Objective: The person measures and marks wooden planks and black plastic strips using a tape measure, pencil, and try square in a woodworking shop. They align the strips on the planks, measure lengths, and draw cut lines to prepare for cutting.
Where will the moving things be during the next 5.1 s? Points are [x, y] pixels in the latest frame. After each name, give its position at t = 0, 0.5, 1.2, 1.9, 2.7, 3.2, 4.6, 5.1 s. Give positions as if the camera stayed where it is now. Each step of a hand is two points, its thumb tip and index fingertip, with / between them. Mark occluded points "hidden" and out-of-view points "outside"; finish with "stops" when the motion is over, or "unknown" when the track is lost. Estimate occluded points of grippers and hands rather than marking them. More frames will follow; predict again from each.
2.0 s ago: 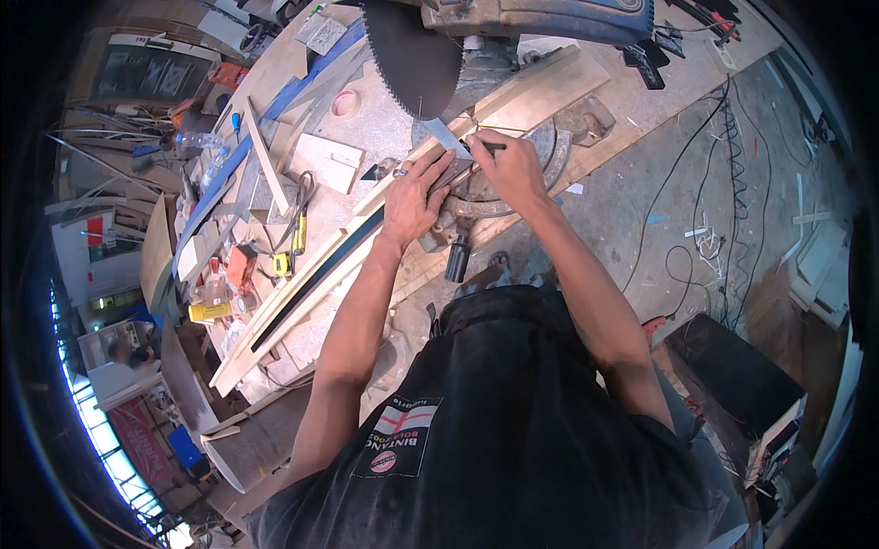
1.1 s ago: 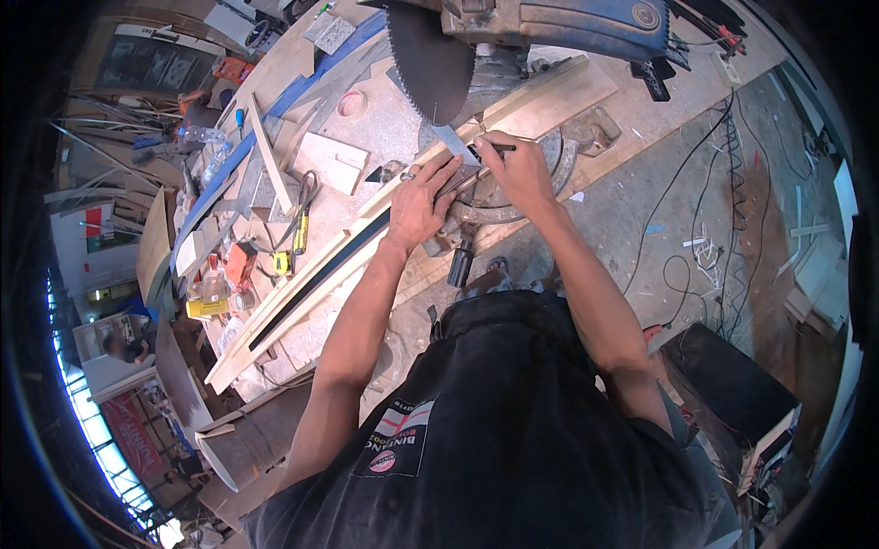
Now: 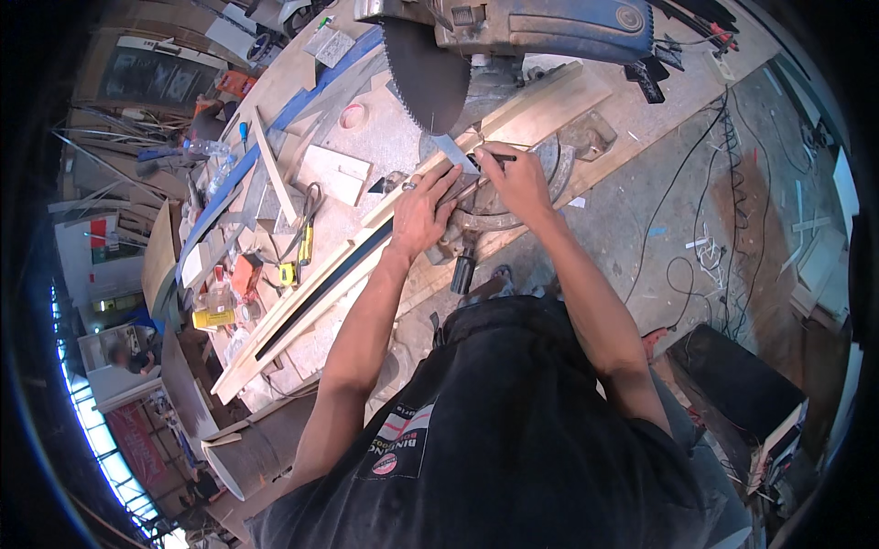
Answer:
metal try square: [461, 161] [460, 159] [447, 143] [647, 158] [635, 102] [635, 103] hidden hidden
black marker pen: [500, 156] [500, 160] [494, 160] [683, 192] [661, 116] [668, 132] [549, 139] [555, 135]
long black plastic strip: [345, 265] [345, 263] [344, 266] [360, 255] [354, 257] [356, 253] [367, 262] [372, 260]
left hand: [454, 203]/[460, 166] [453, 204]/[461, 168] [458, 206]/[459, 164] [418, 216]/[407, 196] [384, 238]/[375, 228] [382, 233]/[376, 222] [342, 297]/[321, 283] [346, 295]/[326, 279]
right hand: [480, 153]/[483, 152] [481, 157]/[484, 156] [472, 168]/[477, 179] [663, 184]/[660, 193] [646, 112]/[648, 118] [650, 122]/[652, 132] [524, 145]/[531, 145] [531, 141]/[534, 142]

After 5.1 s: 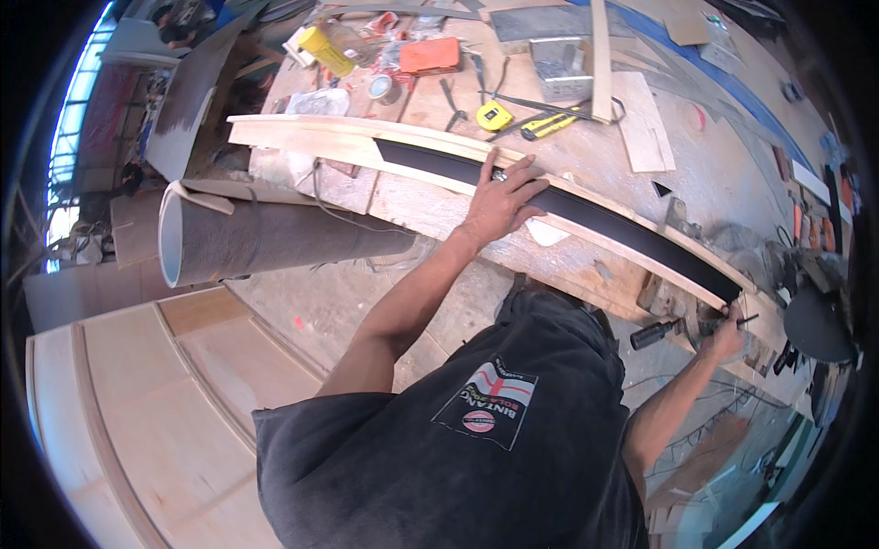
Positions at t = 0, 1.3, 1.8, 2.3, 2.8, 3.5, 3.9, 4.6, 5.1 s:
black marker pen: [744, 321] [733, 312] [724, 302] [722, 303] [731, 316] [738, 332] [742, 333] [773, 413] [784, 502]
long black plastic strip: [577, 210] [633, 234] [633, 231] [633, 232] [627, 232] [610, 235] [624, 232] [612, 226] [621, 239]
miter saw head with circular blade: [828, 323] [828, 323] [828, 323] [828, 323] [828, 323] [828, 323] [828, 323] [828, 323] [811, 340]
left hand: [538, 215]/[545, 183] [534, 205]/[537, 176] [532, 204]/[540, 173] [534, 205]/[540, 173] [540, 213]/[538, 176] [556, 223]/[558, 193] [586, 236]/[590, 189] [699, 291]/[714, 254] [700, 299]/[716, 259]
right hand: [734, 302]/[731, 302] [724, 295]/[721, 295] [718, 289]/[717, 287] [716, 289]/[716, 286] [725, 300]/[723, 297] [731, 312]/[729, 311] [743, 320]/[737, 317] unknown

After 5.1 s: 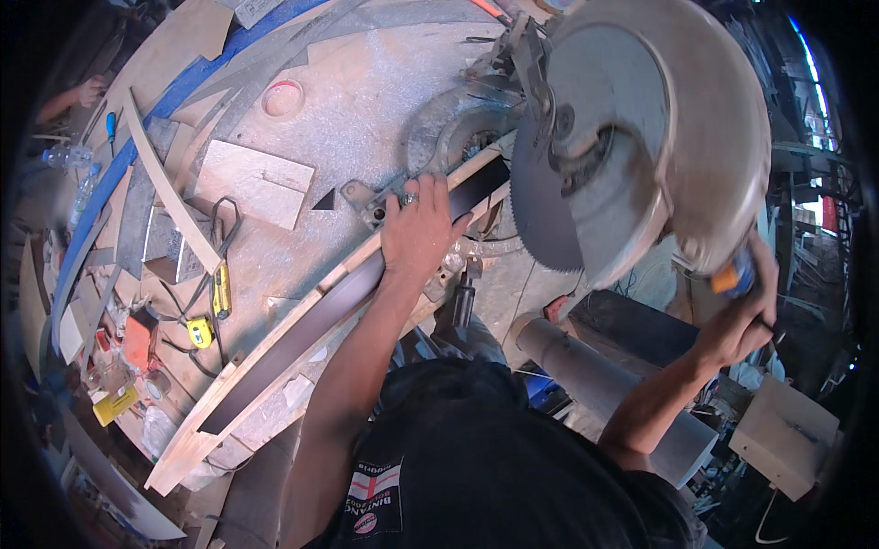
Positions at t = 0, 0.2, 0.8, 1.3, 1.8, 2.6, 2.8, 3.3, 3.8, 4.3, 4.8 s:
black marker pen: [766, 327] [731, 352] [786, 145] [725, 228] [675, 276] [530, 289] [530, 274] [549, 222] [539, 190] hidden hidden
long black plastic strip: [346, 295] [346, 297] [407, 220] [397, 218] [332, 280] [328, 296] [332, 295] [345, 296] [352, 295] [355, 290] [364, 279]
miter saw head with circular blade: [618, 151] [606, 162] [663, 84] [658, 35] [645, 89] stops
left hand: [465, 216]/[434, 173] [467, 219]/[438, 178] [457, 205]/[427, 170] [466, 196]/[437, 158] [468, 195]/[444, 157] [456, 208]/[427, 172] [456, 210]/[426, 170] [463, 222]/[434, 179] [462, 227]/[433, 186] [457, 228]/[430, 187] [454, 223]/[425, 185]
right hand: [769, 288]/[750, 227] [732, 323]/[728, 261] [787, 162]/[780, 139] [786, 76]/[777, 65] [672, 260]/[661, 247] [512, 279]/[507, 281] [509, 264]/[505, 266] [519, 211]/[517, 211] [505, 180]/[504, 181] [501, 181]/[498, 184] [511, 175]/[506, 175]

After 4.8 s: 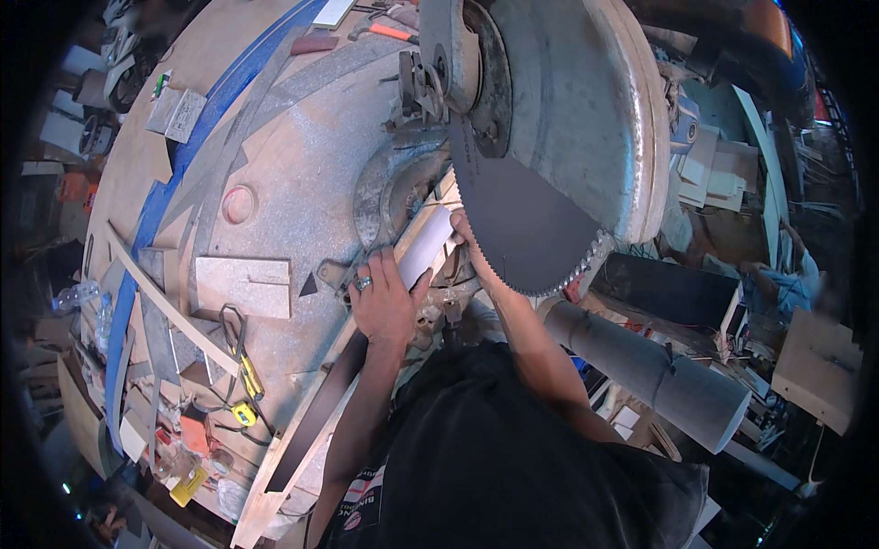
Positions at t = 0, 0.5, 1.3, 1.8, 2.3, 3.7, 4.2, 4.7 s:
black marker pen: hidden hidden hidden hidden [485, 212] [514, 205] [494, 220] [483, 220]
long black plastic strip: [357, 350] [354, 353] [358, 350] [352, 353] [346, 361] [353, 370] [351, 363] [345, 363]
left hand: [425, 273]/[385, 249] [425, 272]/[386, 249] [425, 273]/[385, 250] [425, 272]/[384, 247] [424, 270]/[386, 242] [435, 289]/[416, 261] [419, 290]/[405, 255] [410, 290]/[397, 261]
right hand: [463, 211]/[459, 212] [459, 216]/[457, 215] [462, 211]/[464, 208] [460, 211]/[457, 214] [454, 209]/[454, 213] [484, 210]/[480, 216] [463, 224]/[471, 212] [454, 216]/[458, 208]

